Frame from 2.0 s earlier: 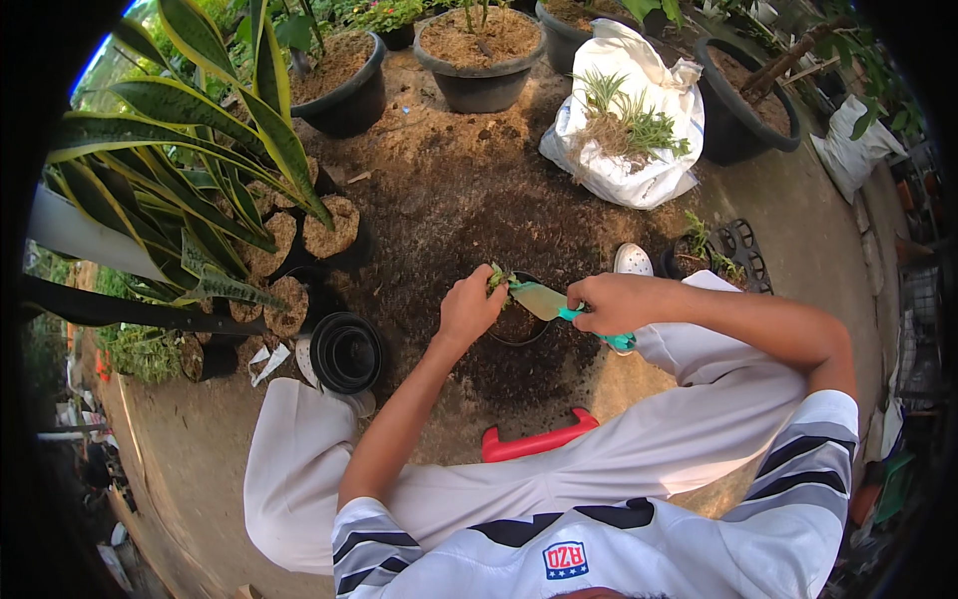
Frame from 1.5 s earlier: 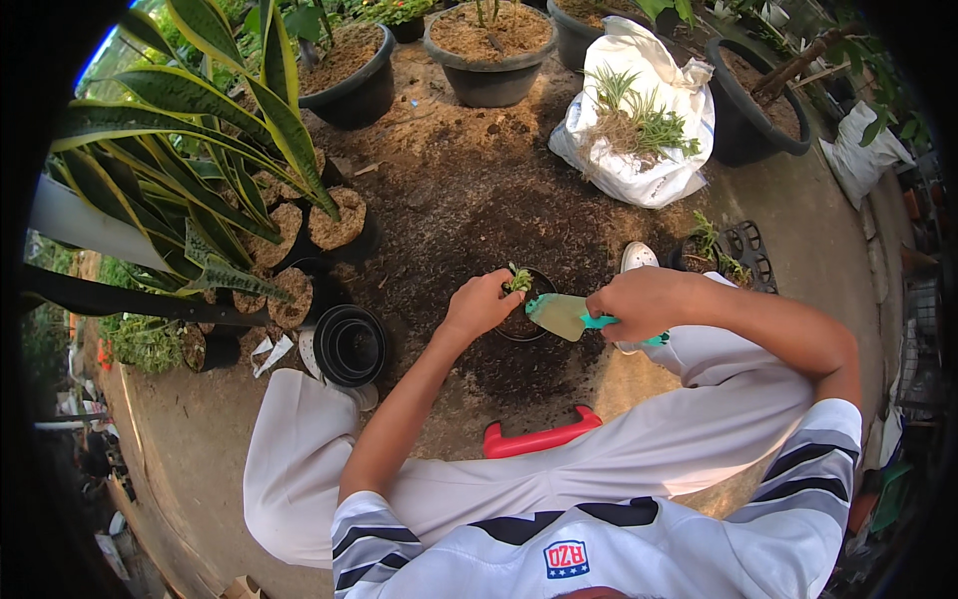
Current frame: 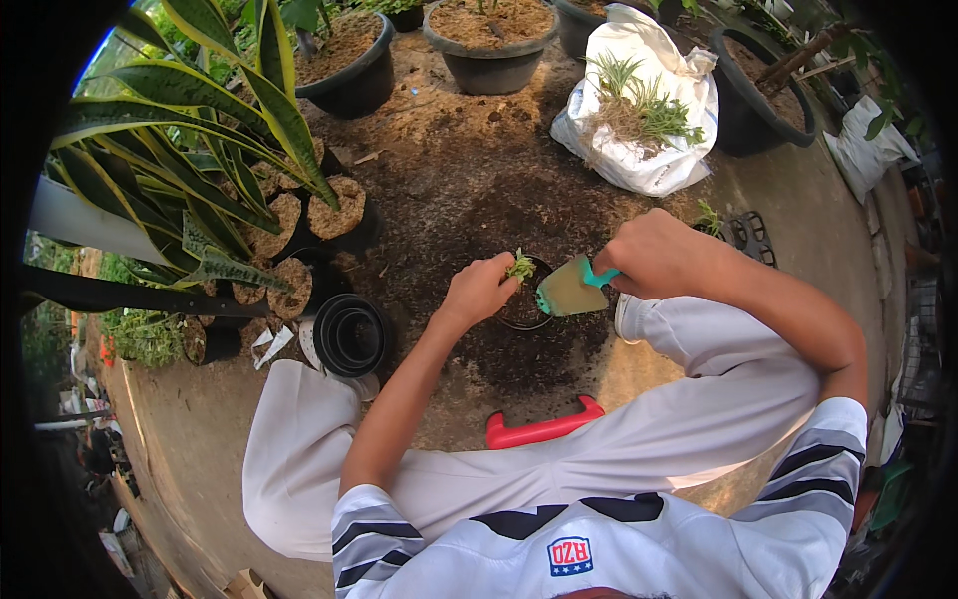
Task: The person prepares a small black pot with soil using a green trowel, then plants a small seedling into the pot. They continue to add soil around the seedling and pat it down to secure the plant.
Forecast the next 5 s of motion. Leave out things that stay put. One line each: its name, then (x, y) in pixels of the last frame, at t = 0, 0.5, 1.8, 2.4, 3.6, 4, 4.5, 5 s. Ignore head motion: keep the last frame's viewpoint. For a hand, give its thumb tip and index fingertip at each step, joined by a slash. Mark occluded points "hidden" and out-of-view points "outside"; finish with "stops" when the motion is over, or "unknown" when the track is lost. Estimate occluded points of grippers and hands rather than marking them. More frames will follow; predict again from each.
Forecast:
green hand trowel: (585, 280) (575, 284) (616, 203) (542, 218) (604, 232) (615, 236) (602, 230) (604, 231)
small green seedling: (521, 267) (522, 266) (525, 273) (541, 296) (544, 287) (539, 291) (542, 290) (539, 278)
left hand: (515, 281)/(503, 275) (516, 281)/(503, 274) (524, 288)/(516, 278) (542, 305)/(544, 281) (531, 307)/(535, 274) (518, 302)/(510, 287) (522, 295)/(526, 284) (523, 292)/(524, 281)
right hand: (619, 283)/(613, 275) (609, 288)/(602, 279) (656, 210)/(652, 196) (559, 228)/(560, 219) (641, 239)/(631, 232) (650, 246)/(643, 241) (638, 238)/(631, 235) (638, 238)/(632, 235)

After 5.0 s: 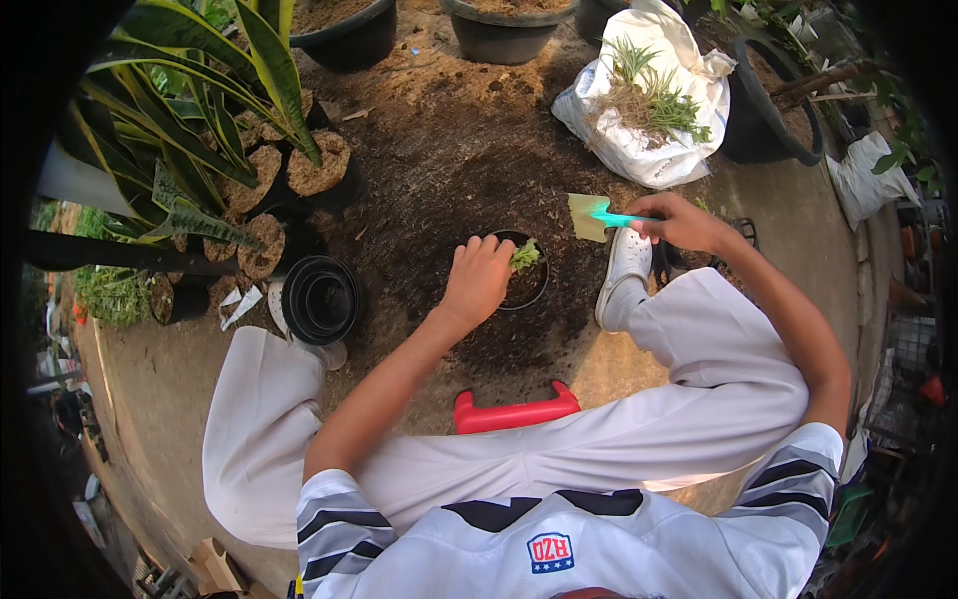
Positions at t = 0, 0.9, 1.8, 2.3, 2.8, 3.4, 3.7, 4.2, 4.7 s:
green hand trowel: (597, 216) (599, 259) (578, 287) (563, 263) (562, 269) (555, 258) (539, 244) (537, 235) (522, 231)
small green seedling: (524, 256) (500, 243) (498, 245) (500, 247) (495, 243) stops
left hand: (505, 269)/(507, 258) (495, 257)/(486, 241) (498, 256)/(485, 240) (500, 259)/(488, 242) (495, 256)/(483, 237) (495, 253)/(480, 231) (497, 250)/(480, 231) (496, 252)/(480, 236) (496, 254)/(479, 243)
right hand: (632, 227)/(625, 224) (640, 255)/(633, 251) (616, 271)/(616, 273) (607, 264)/(598, 254) (599, 255)/(600, 257) (592, 245)/(596, 246) (567, 226)/(562, 214) (554, 211)/(548, 200) (532, 210)/(534, 197)

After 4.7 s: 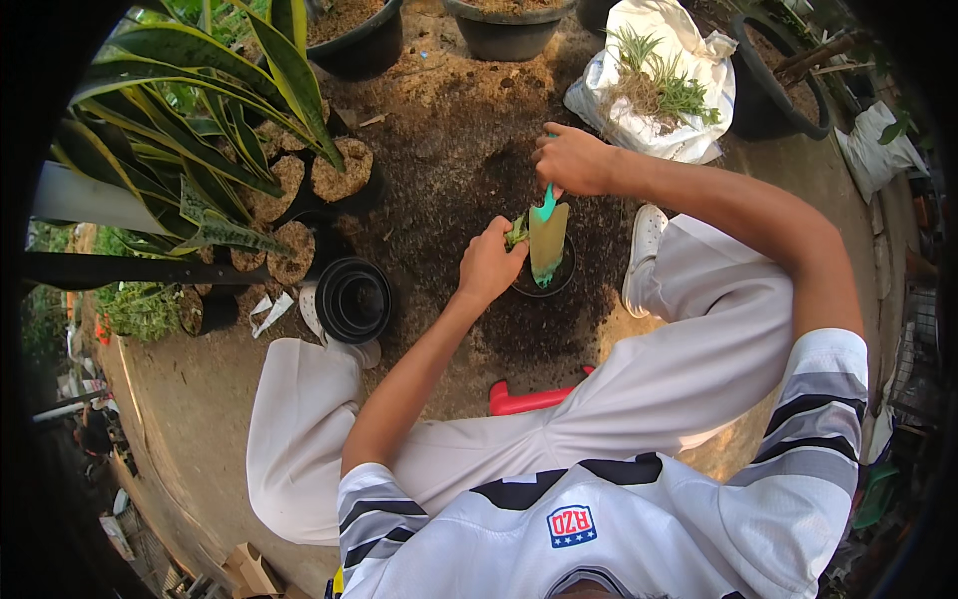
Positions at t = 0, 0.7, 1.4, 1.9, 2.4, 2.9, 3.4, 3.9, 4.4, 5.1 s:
green hand trowel: (548, 222) (547, 223) (548, 222) (544, 219) (566, 224) (575, 242) (575, 244) (600, 240) (578, 267) (577, 245)
small green seedling: (516, 232) (515, 234) (504, 233) (507, 234) (515, 229) (523, 227) (517, 227) (522, 236) (530, 249) (554, 275)
left hand: (524, 244)/(507, 235) (522, 243)/(505, 240) (514, 239)/(508, 239) (516, 239)/(510, 239) (522, 239)/(507, 235) (529, 240)/(513, 228) (522, 237)/(509, 231) (527, 244)/(512, 239) (533, 260)/(521, 248) (542, 288)/(544, 273)
right hand: (556, 200)/(556, 188) (554, 205)/(546, 187) (553, 203)/(544, 182) (549, 196)/(548, 183) (574, 210)/(583, 179) (593, 235)/(605, 210) (587, 238)/(616, 227) (634, 243)/(651, 243) (604, 295)/(611, 296) (612, 259)/(594, 254)

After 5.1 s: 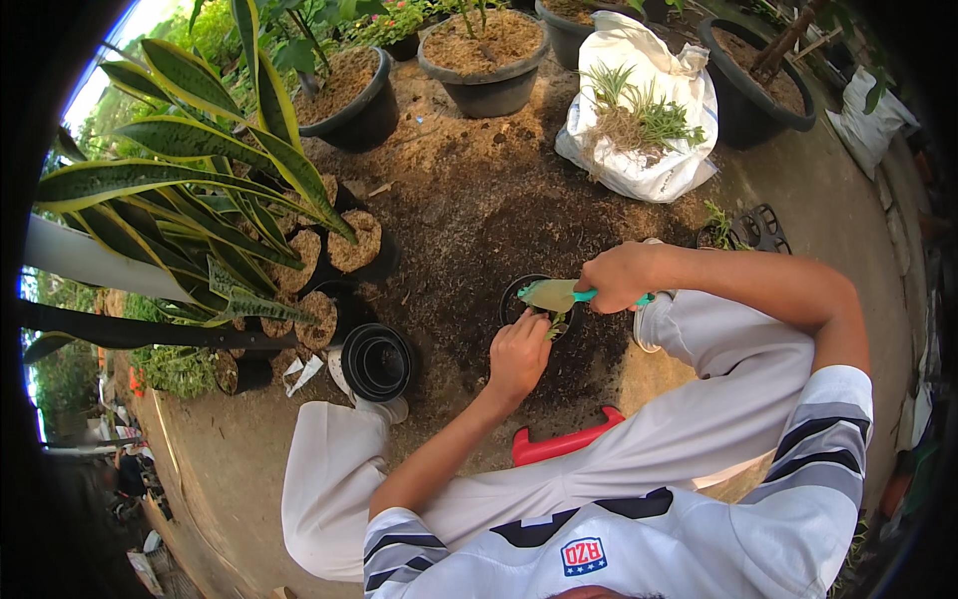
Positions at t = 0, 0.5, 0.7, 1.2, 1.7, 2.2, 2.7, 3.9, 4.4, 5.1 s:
green hand trowel: (570, 295) (575, 295) (585, 259) (581, 178) (563, 248) (592, 230) (635, 229) (590, 315) (601, 309) (595, 284)
small green seedling: (555, 325) (554, 324) (545, 319) (542, 313) (542, 313) (528, 287) (534, 289) (516, 282) stops
left hand: (546, 339)/(546, 324) (543, 335)/(544, 323) (540, 332)/(534, 312) (549, 325)/(525, 294) (535, 323)/(527, 306) (529, 301)/(516, 292) (531, 302)/(520, 287) (522, 294)/(510, 297) (519, 294)/(506, 296) (514, 296)/(506, 291)
right hand: (604, 304)/(590, 300) (602, 302)/(611, 301) (612, 261)/(638, 253) (591, 193)/(601, 194) (573, 256)/(577, 254) (606, 235)/(616, 238) (658, 236)/(669, 240) (604, 308)/(620, 320) (612, 299)/(632, 310) (612, 281)/(637, 293)

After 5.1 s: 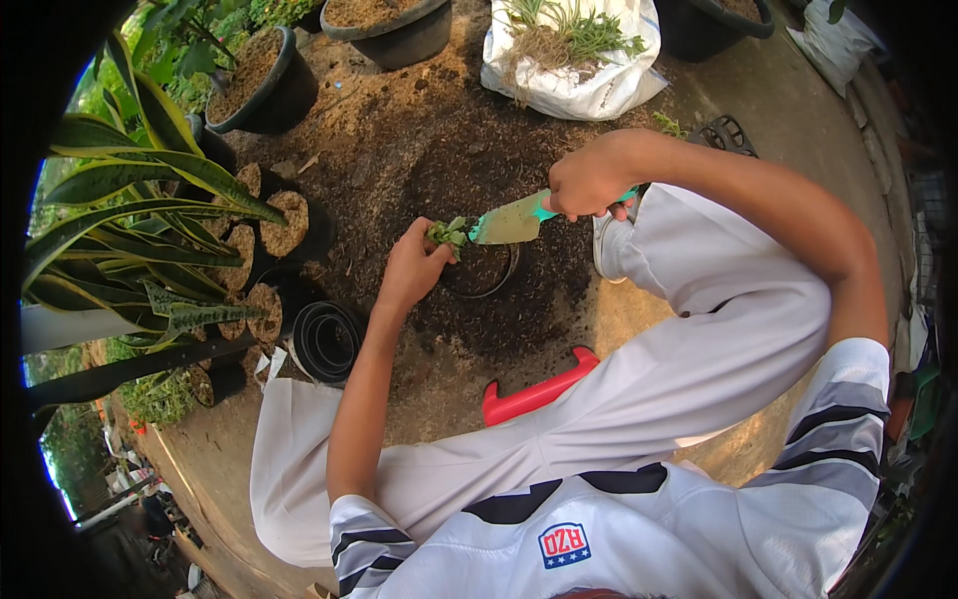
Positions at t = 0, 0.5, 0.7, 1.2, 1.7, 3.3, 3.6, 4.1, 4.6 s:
green hand trowel: (528, 216) (516, 231) (515, 241) (518, 244) (525, 241) (521, 250) (524, 244) (530, 227) (537, 208)
small green seedling: (448, 234) (442, 237) (443, 239) (445, 240) (447, 238) (465, 228) (471, 224) (476, 218) (468, 223)
left hand: (448, 244)/(439, 241) (441, 246)/(435, 246) (443, 247)/(435, 247) (447, 247)/(433, 250) (450, 245)/(438, 247) (466, 240)/(451, 235) (471, 230)/(458, 224) (476, 230)/(466, 219) (467, 233)/(457, 221)
right hand: (547, 209)/(581, 219) (530, 225)/(564, 242) (530, 240)/(574, 254) (533, 248)/(576, 264) (544, 240)/(587, 253) (547, 243)/(586, 235) (552, 235)/(588, 223) (560, 212)/(589, 199) (557, 188)/(592, 184)

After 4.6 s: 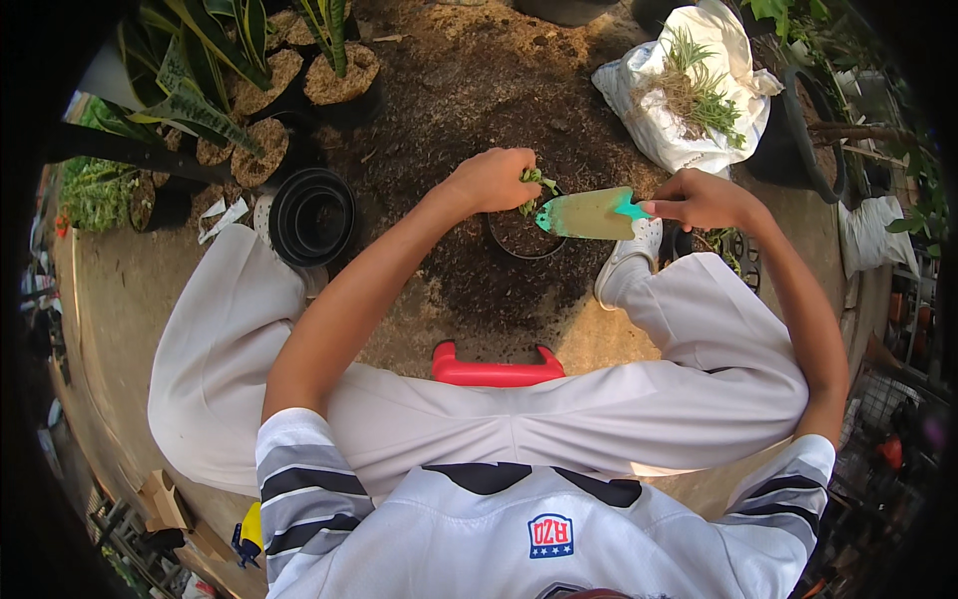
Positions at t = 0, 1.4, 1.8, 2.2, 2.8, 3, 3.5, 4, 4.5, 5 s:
green hand trowel: (612, 213) (609, 231) (588, 228) (586, 214) (585, 201) (586, 197) (577, 189) (575, 178) (569, 179) (599, 194)
left hand: (535, 193)/(525, 176) (540, 193)/(523, 181) (541, 194)/(522, 183) (540, 194)/(522, 183) (537, 192)/(520, 185) (537, 195)/(520, 186) (534, 192)/(516, 185) (532, 194)/(516, 186) (527, 193)/(508, 185) (524, 193)/(506, 184)
right hand: (646, 209)/(665, 223) (644, 228)/(661, 234) (623, 231)/(635, 226) (626, 217)/(633, 208) (627, 192)/(621, 180) (625, 186)/(618, 173) (609, 168)/(613, 159) (599, 155)/(595, 148) (597, 150)/(592, 143) (629, 178)/(651, 182)

